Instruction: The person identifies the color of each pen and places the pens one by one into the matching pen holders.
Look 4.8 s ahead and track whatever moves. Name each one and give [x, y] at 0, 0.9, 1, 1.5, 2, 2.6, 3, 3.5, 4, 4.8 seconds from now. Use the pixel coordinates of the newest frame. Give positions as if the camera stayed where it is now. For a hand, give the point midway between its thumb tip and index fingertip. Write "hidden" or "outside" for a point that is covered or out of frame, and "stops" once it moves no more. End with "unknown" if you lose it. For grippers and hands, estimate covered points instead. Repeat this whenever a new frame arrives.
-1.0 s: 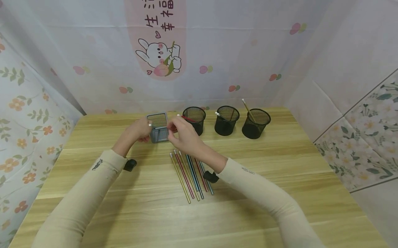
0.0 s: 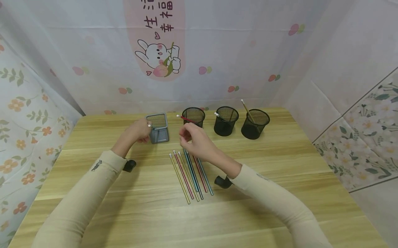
blue pencil: [203, 170] [203, 170] [203, 170] [203, 170] [203, 170] [205, 170] [206, 170] [207, 169] [207, 167] [199, 155]
right hand: [182, 137] [195, 144] [197, 146] [199, 154] [200, 156] [200, 158] [201, 157] [200, 156] [200, 153] [195, 142]

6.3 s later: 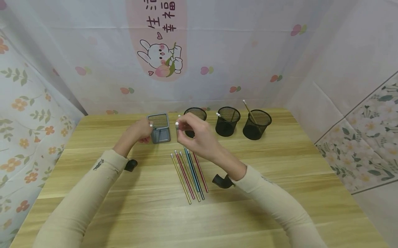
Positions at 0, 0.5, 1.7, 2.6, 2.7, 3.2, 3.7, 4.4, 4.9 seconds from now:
blue pencil: [178, 136] [172, 129] [163, 123] [159, 129] stops
right hand: [179, 129] [175, 124] [168, 113] [159, 122] [159, 123] [160, 123] [162, 126] [169, 126] [177, 131]

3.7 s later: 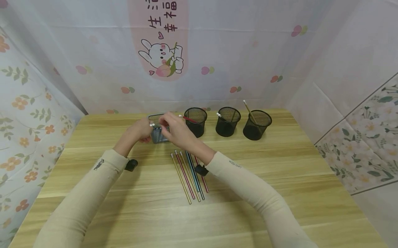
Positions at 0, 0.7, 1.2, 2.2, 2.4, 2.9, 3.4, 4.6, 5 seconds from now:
red pencil: [200, 168] [200, 168] [200, 168] [200, 168] [200, 168] [200, 169] [203, 167] [205, 164] [208, 160]
right hand: [162, 125] [170, 125] [178, 131] [193, 143] [196, 148] [198, 156] [200, 158] [199, 155] [199, 150]

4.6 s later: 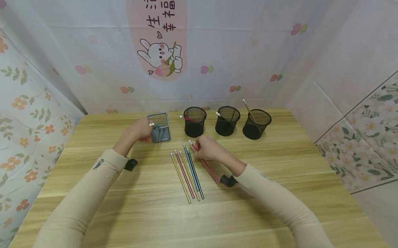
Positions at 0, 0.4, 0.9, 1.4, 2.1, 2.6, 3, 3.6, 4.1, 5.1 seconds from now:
red pencil: [205, 163] [207, 159] [202, 147] [196, 136] [199, 118] [201, 113] [202, 108] [198, 115] [194, 120] [194, 122]
right hand: [199, 154] [198, 150] [196, 142] [194, 134] [200, 117] [203, 107] [205, 102] [198, 110] [194, 119] [194, 122]

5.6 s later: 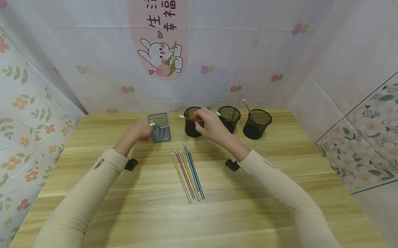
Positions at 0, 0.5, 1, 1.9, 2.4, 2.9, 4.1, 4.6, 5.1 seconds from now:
black pencil: [196, 173] [196, 173] [196, 173] [196, 173] [196, 173] [196, 173] [199, 173] [202, 172] [205, 172]
right hand: [196, 121] [195, 129] [198, 137] [202, 148] [199, 155] [194, 157] [195, 160] stops

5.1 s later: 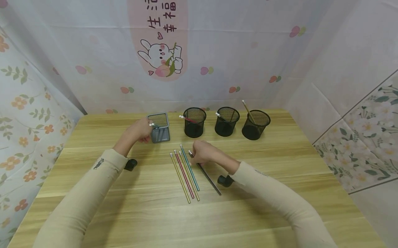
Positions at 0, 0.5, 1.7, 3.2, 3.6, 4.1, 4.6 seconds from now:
black pencil: [205, 172] [208, 169] [208, 156] [227, 121] [233, 111] [236, 101] [233, 107]
right hand: [197, 161] [198, 157] [203, 143] [231, 107] [238, 97] [244, 88] [237, 97]

